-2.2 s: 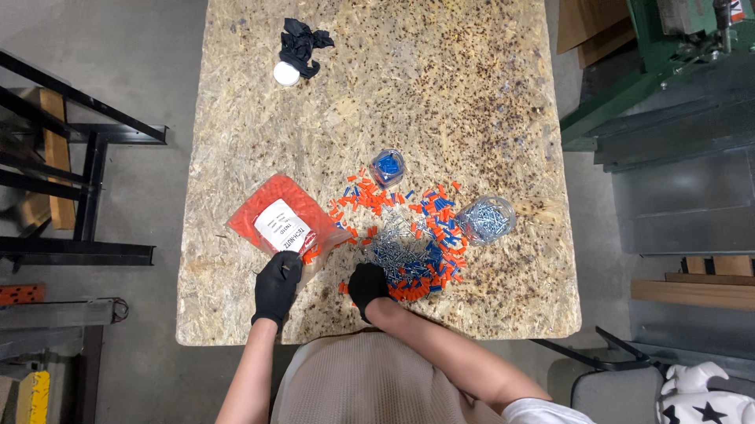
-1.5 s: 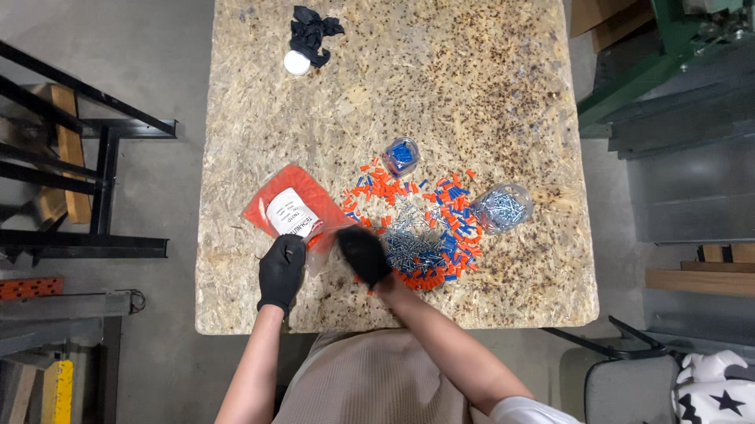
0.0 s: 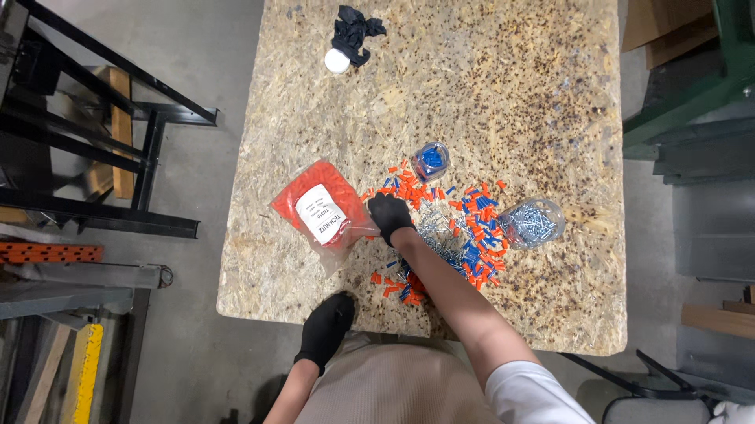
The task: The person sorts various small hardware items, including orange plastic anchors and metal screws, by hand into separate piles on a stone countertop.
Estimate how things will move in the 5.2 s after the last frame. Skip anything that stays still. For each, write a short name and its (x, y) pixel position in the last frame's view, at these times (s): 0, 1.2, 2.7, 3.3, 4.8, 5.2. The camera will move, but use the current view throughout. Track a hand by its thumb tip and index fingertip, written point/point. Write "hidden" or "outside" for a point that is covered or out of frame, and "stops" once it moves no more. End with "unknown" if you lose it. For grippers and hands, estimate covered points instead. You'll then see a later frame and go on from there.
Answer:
small bunch of orange plastic anchors: hidden hidden hidden hidden (384, 232) (346, 249)
left hand: (348, 308)/(350, 303) (338, 243)/(332, 237) (348, 260)/(342, 249) (348, 257)/(343, 250) (343, 241)/(337, 235) (338, 242)/(332, 234)
right hand: (383, 215)/(377, 211) (379, 227)/(380, 226) (447, 249)/(453, 239) (446, 243)/(446, 240) (384, 235)/(388, 235) (344, 253)/(346, 242)

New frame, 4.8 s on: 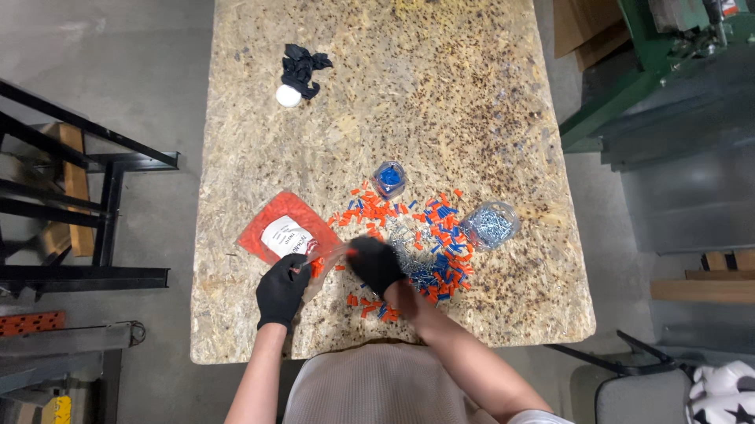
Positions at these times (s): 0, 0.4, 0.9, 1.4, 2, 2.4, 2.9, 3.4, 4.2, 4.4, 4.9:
small bunch of orange plastic anchors: (352, 252) (316, 274) hidden hidden hidden hidden hidden hidden hidden hidden hidden
left hand: (310, 266)/(304, 261) (305, 268)/(298, 261) (318, 282)/(314, 276) (319, 282)/(313, 275) (317, 280)/(310, 282) (281, 259)/(283, 253) (255, 260)/(248, 252) (298, 279)/(298, 274) (314, 281)/(309, 279) stops
right hand: (352, 255)/(355, 255) (314, 278)/(315, 267) (397, 235)/(397, 225) (354, 208)/(353, 208) (364, 218)/(362, 220) (386, 170)/(386, 167) (401, 166)/(402, 165) (437, 210)/(432, 210) (422, 242)/(423, 233) (421, 243)/(425, 239) (470, 224)/(475, 217)

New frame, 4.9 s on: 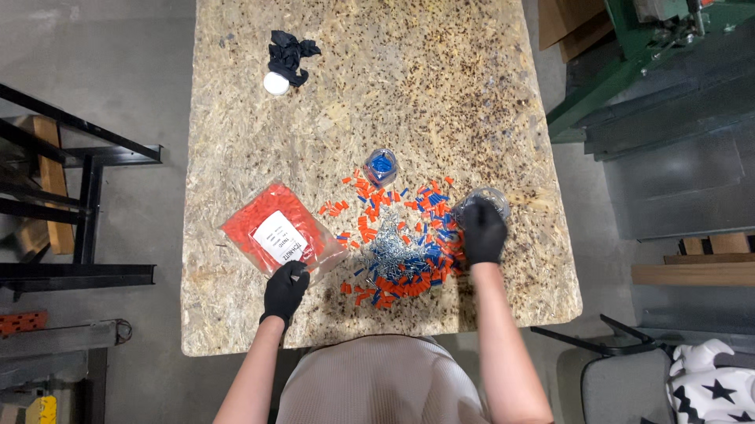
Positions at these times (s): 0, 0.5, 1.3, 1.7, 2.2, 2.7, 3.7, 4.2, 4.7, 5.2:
small bunch of orange plastic anchors: hidden hidden hidden hidden (403, 260) (312, 266) hidden hidden hidden hidden
left hand: (307, 271)/(300, 271) (308, 271)/(302, 271) (309, 271)/(303, 269) (310, 269)/(303, 265) (295, 259)/(289, 251) (299, 257)/(296, 255) (298, 270)/(298, 268) stops
right hand: (461, 209)/(466, 203) (423, 236)/(425, 230) (403, 269)/(404, 257) (402, 274)/(401, 261) (389, 269)/(395, 255) (300, 268)/(312, 269) (352, 249)/(352, 245) (367, 231)/(369, 222) (389, 173)/(387, 166) (404, 244)/(407, 234)

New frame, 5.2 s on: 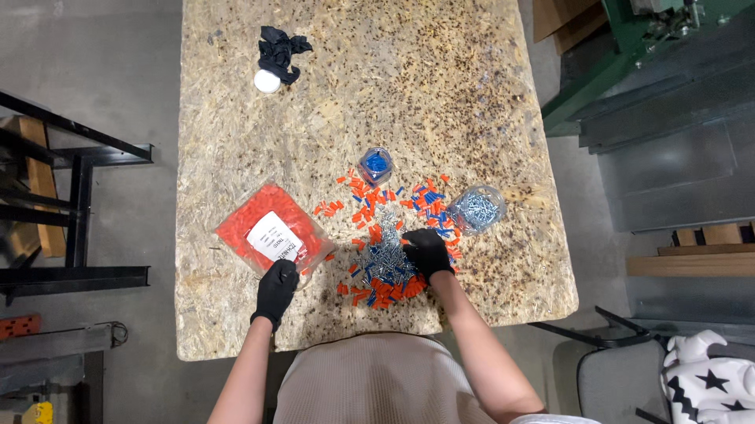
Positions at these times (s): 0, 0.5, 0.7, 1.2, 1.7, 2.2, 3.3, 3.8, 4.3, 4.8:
left hand: (296, 270)/(292, 273) (297, 272)/(292, 274) (296, 271)/(293, 271) (296, 270)/(294, 271) (298, 270)/(295, 271) (295, 271)/(295, 273) (276, 265)/(275, 262) (291, 273)/(293, 269) (302, 270)/(297, 267) (301, 270)/(297, 268)
right hand: (401, 245)/(403, 235) (433, 235)/(433, 227) (412, 234)/(416, 228) (419, 225)/(418, 226) (445, 230)/(447, 223) (392, 291)/(388, 279) (290, 276)/(287, 265) (400, 247)/(404, 237) (413, 248)/(416, 236) (383, 162)/(380, 155)

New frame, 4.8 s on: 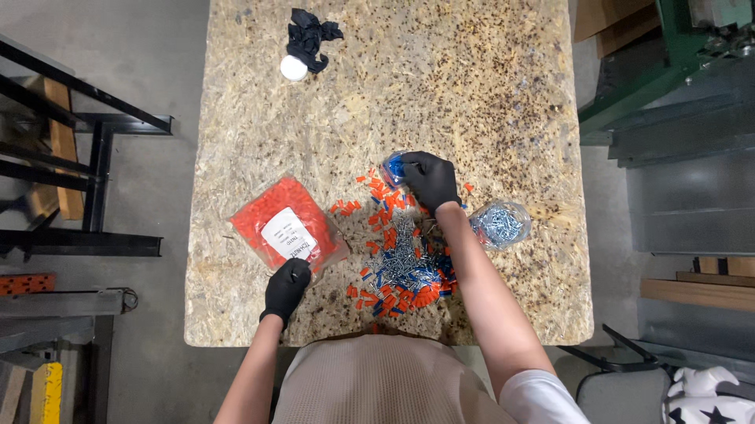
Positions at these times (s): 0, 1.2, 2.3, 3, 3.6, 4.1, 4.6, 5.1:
left hand: (310, 268)/(306, 265) (307, 271)/(306, 268) (303, 266)/(305, 266) (303, 267)/(307, 267) (294, 263)/(299, 265) (290, 255)/(292, 252) (293, 259)/(294, 257) (290, 260)/(293, 259)
right hand: (406, 169)/(403, 161) (457, 263)/(455, 259) (408, 261)/(418, 255) (434, 254)/(444, 254) (450, 242)/(451, 236) (394, 284)/(394, 273) (405, 287)/(403, 271) (395, 286)/(400, 274)

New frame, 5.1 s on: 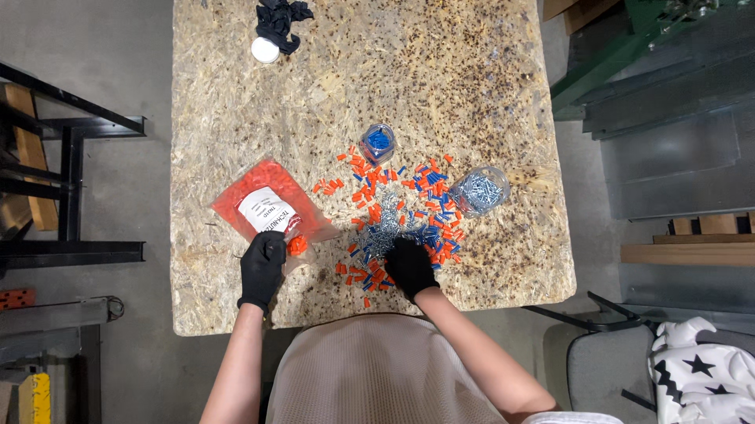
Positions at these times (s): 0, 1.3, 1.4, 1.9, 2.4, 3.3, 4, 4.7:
left hand: (277, 238)/(280, 237) (297, 248)/(296, 243) (299, 250)/(296, 244) (299, 249)/(295, 244) (301, 249)/(297, 244) (302, 251)/(298, 245) (298, 250)/(297, 245) (297, 246)/(298, 243)
right hand: (384, 262)/(389, 250) (368, 234)/(378, 234) (369, 229)/(378, 230) (378, 230)/(382, 229) (380, 143)/(380, 134) (404, 230)/(407, 219) (431, 215)/(433, 215) (412, 215)/(417, 208)

